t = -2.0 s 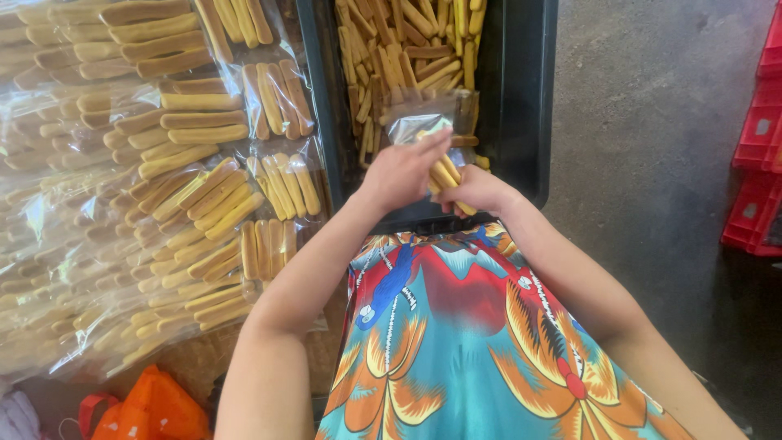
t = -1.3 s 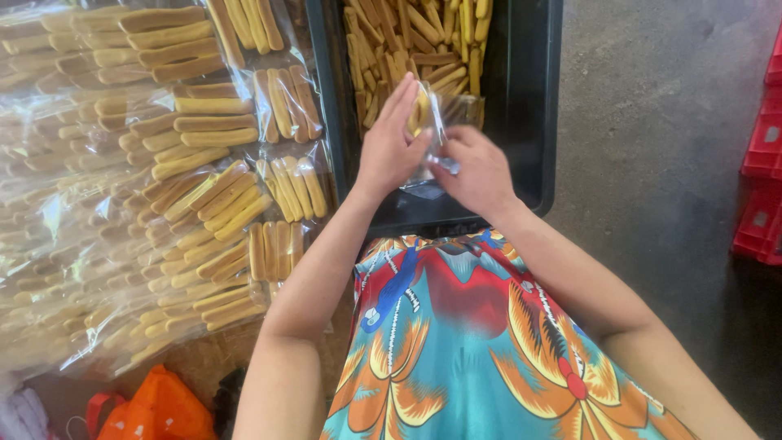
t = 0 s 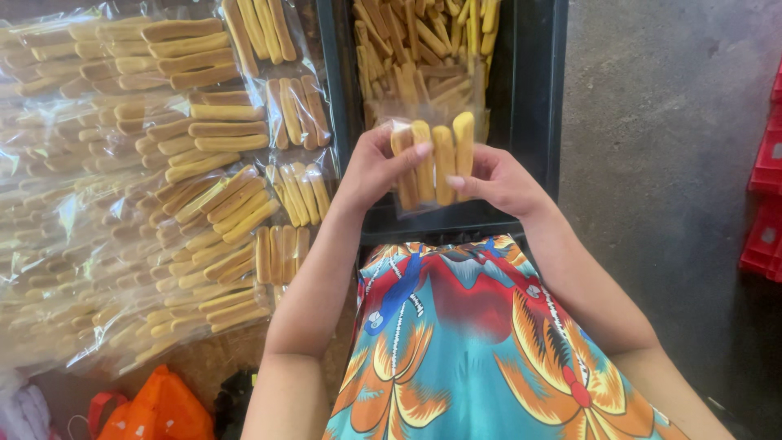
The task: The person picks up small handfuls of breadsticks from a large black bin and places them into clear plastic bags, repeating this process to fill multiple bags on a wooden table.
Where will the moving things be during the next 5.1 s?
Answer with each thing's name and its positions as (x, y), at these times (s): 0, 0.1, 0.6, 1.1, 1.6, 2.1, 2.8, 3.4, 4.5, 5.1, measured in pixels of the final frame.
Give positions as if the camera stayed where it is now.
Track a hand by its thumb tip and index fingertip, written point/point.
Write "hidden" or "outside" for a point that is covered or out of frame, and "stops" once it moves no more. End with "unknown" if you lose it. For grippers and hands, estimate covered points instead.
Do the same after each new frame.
clear plastic bag: (430, 159) (426, 163) (400, 176) (323, 204) (32, 278) outside outside hidden hidden hidden
handful of breadsticks: (433, 161) (427, 171) (397, 190) (324, 217) (43, 286) outside outside hidden hidden hidden
clear plastic bag: hidden hidden hidden hidden hidden hidden hidden hidden (490, 111) (449, 148)
left hand: (429, 155)/(427, 139) (408, 136)/(415, 129) (375, 122)/(385, 130) (337, 194)/(339, 185) (60, 277)/(73, 277) outside (124, 256)/(71, 251) (419, 133)/(397, 128) (423, 149)/(436, 146) (470, 192)/(460, 188)
right hand: (455, 186)/(441, 163) (450, 182)/(437, 168) (435, 199)/(420, 172) (386, 186)/(378, 179) (348, 174)/(341, 154) (359, 174)/(355, 157) (397, 192)/(386, 182) (496, 196)/(494, 180) (526, 111)/(517, 111) (465, 195)/(469, 183)

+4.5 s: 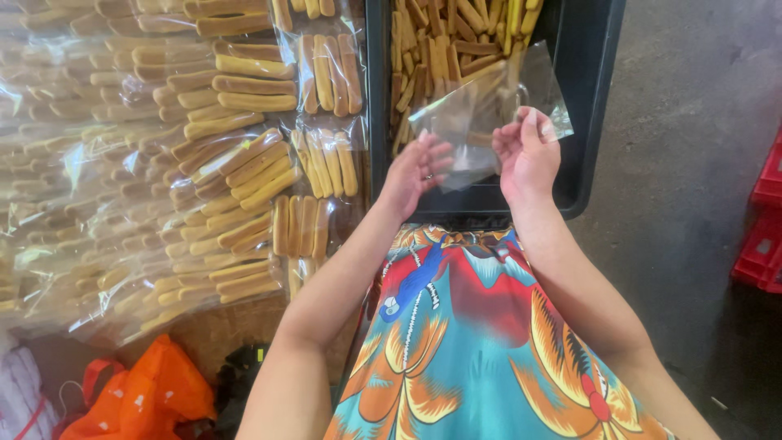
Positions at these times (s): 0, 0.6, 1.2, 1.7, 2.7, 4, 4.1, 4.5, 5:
clear plastic bag: (495, 110) (450, 144) (446, 137) (372, 146) (409, 143) (454, 116) (451, 120) (459, 136) (493, 147)
handful of breadsticks: hidden hidden hidden hidden (463, 102) (484, 193) (485, 174) (458, 133) (474, 142)
left hand: (423, 141)/(436, 140) (466, 191)/(457, 186) (416, 153)/(430, 139) (347, 171)/(345, 144) (387, 168)/(386, 136) (461, 179)/(495, 140) (451, 180)/(477, 134) (453, 148)/(457, 93) (475, 187)/(472, 103)
right hand: (531, 115)/(522, 113) (461, 193)/(467, 182) (461, 161)/(467, 138) (427, 71)/(447, 51) (454, 102)/(454, 60) (479, 175)/(466, 156) (491, 157)/(475, 138) (467, 167)/(468, 147) (531, 135)/(554, 137)

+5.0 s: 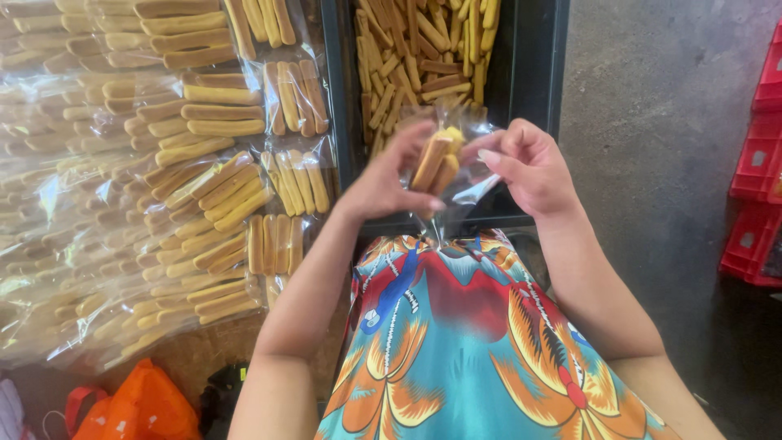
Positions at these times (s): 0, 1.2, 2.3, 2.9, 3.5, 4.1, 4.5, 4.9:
clear plastic bag: (455, 169) (457, 154) (440, 172) (326, 223) outside outside outside hidden
handful of breadsticks: (436, 165) (447, 175) (440, 190) (328, 235) outside outside outside hidden
left hand: (440, 208)/(432, 127) (444, 180)/(447, 143) (410, 139)/(414, 134) (315, 202)/(298, 163) outside (47, 305)/(18, 302) (183, 177)/(174, 160) (425, 145)/(408, 132)
right hand: (490, 155)/(512, 156) (462, 184)/(451, 157) (451, 193)/(468, 184) (360, 218)/(364, 207) (362, 189)/(360, 178) (407, 185)/(407, 172) (438, 188)/(431, 169) (509, 191)/(496, 174)

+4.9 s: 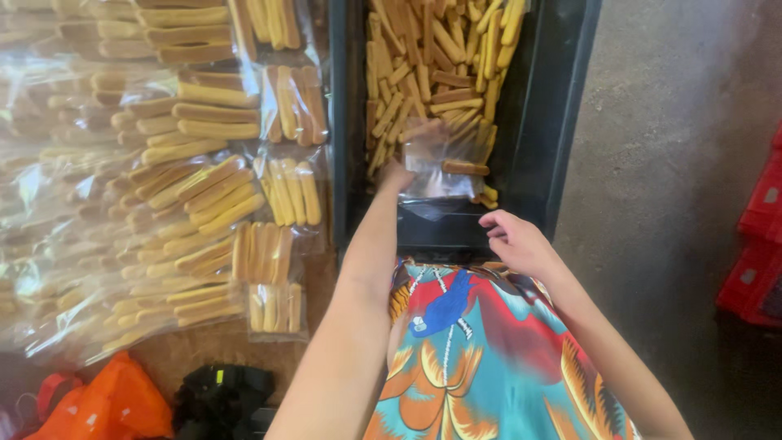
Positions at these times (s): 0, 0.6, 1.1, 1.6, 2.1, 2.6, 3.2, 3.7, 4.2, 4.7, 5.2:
stack of clear plastic bags: (440, 165) (454, 49) (450, 65) stops
clear plastic bag: hidden hidden (419, 117) (434, 174) (420, 217) (359, 231) (328, 243) (334, 235) (333, 231) (332, 233) (362, 227)
handful of breadsticks: hidden hidden hidden hidden hidden hidden hidden hidden (401, 135) (402, 118) (430, 120)
left hand: (414, 172)/(397, 156) (441, 75)/(435, 73) (416, 109)/(414, 111) (427, 180)/(420, 182) (395, 222)/(380, 229) (332, 246)/(337, 225) (301, 268)/(304, 251) (306, 258)/(309, 243) (307, 258)/(309, 242) (307, 259)/(308, 244) (332, 236)/(336, 224)
right hand: (494, 241)/(483, 221) (524, 220)/(527, 193) (471, 236)/(492, 194) (469, 204)/(471, 179) (440, 219)/(458, 226) (393, 183)/(392, 168) (395, 117)/(384, 99) (421, 144)/(411, 133) (407, 148)/(408, 130) (398, 136)/(406, 123) (423, 141)/(423, 127)

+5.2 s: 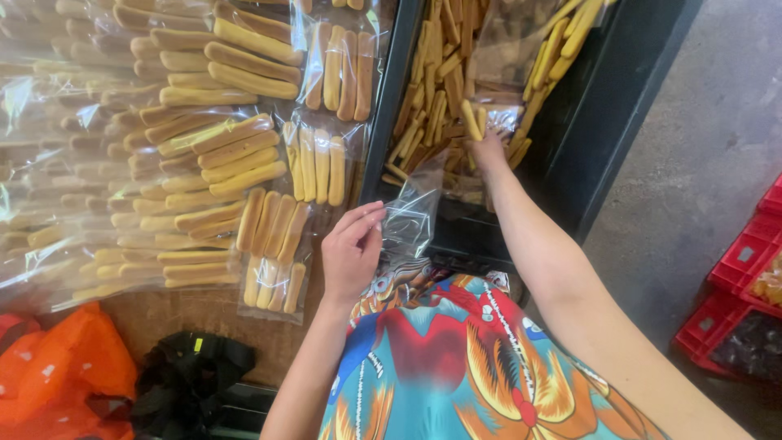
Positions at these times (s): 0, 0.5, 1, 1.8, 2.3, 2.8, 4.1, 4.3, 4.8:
clear plastic bag: (409, 220) (379, 226) (425, 193) (499, 202) (490, 204) (475, 204) (553, 238) (548, 225) (464, 181)
handful of breadsticks: (474, 121) (438, 112) (481, 178) (482, 228) (482, 201) (471, 203) (532, 248) (533, 238) (460, 199)
left hand: (377, 223)/(382, 211) (350, 251)/(351, 234) (395, 209)/(404, 175) (471, 233)/(499, 195) (463, 227)/(482, 175) (473, 219)/(454, 162) (541, 244)/(547, 222) (556, 207)/(556, 199) (391, 163)/(434, 131)
right hand: (462, 141)/(465, 126) (432, 126)/(439, 122) (474, 197)/(468, 181) (469, 241)/(462, 228) (500, 220)/(508, 182) (480, 242)/(487, 233) (541, 272)/(524, 234) (535, 247)/(515, 237) (476, 230)/(458, 200)

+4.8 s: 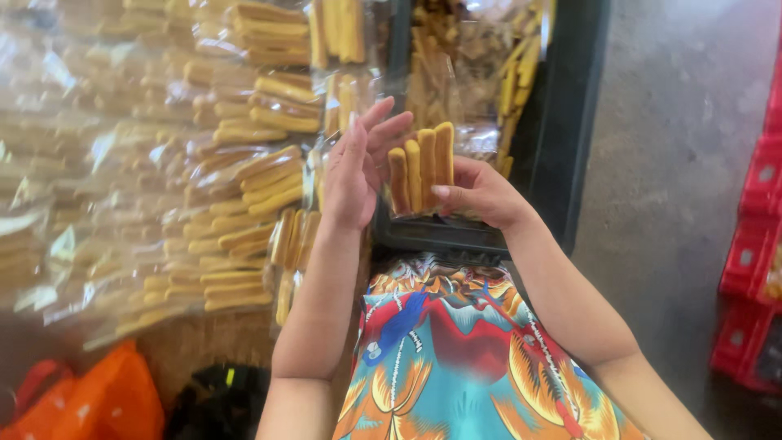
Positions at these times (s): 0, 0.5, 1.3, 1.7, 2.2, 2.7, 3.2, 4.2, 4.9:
clear plastic bag: (422, 153) (159, 265) (35, 241) hidden hidden hidden hidden (96, 198) (96, 198)
handful of breadsticks: (422, 169) (160, 268) (35, 243) hidden hidden hidden hidden (96, 201) (96, 201)
clear plastic bag: hidden hidden hidden hidden hidden (476, 141) (553, 141) (443, 193) (411, 208)
left hand: (356, 126)/(388, 106) (138, 271)/(139, 264) (100, 240)/(57, 245) (282, 216)/(257, 201) (387, 230)/(366, 200) (432, 240)/(419, 213) (492, 181)/(483, 177) (427, 208)/(420, 209) (385, 227)/(388, 209)
right hand: (437, 189)/(422, 174) (358, 244)/(346, 225) (415, 231)/(409, 215) (470, 196)/(476, 189) (435, 202)/(427, 187) (487, 119)/(487, 123) (592, 156)/(584, 152) (466, 200)/(477, 202) (410, 104)/(431, 88)

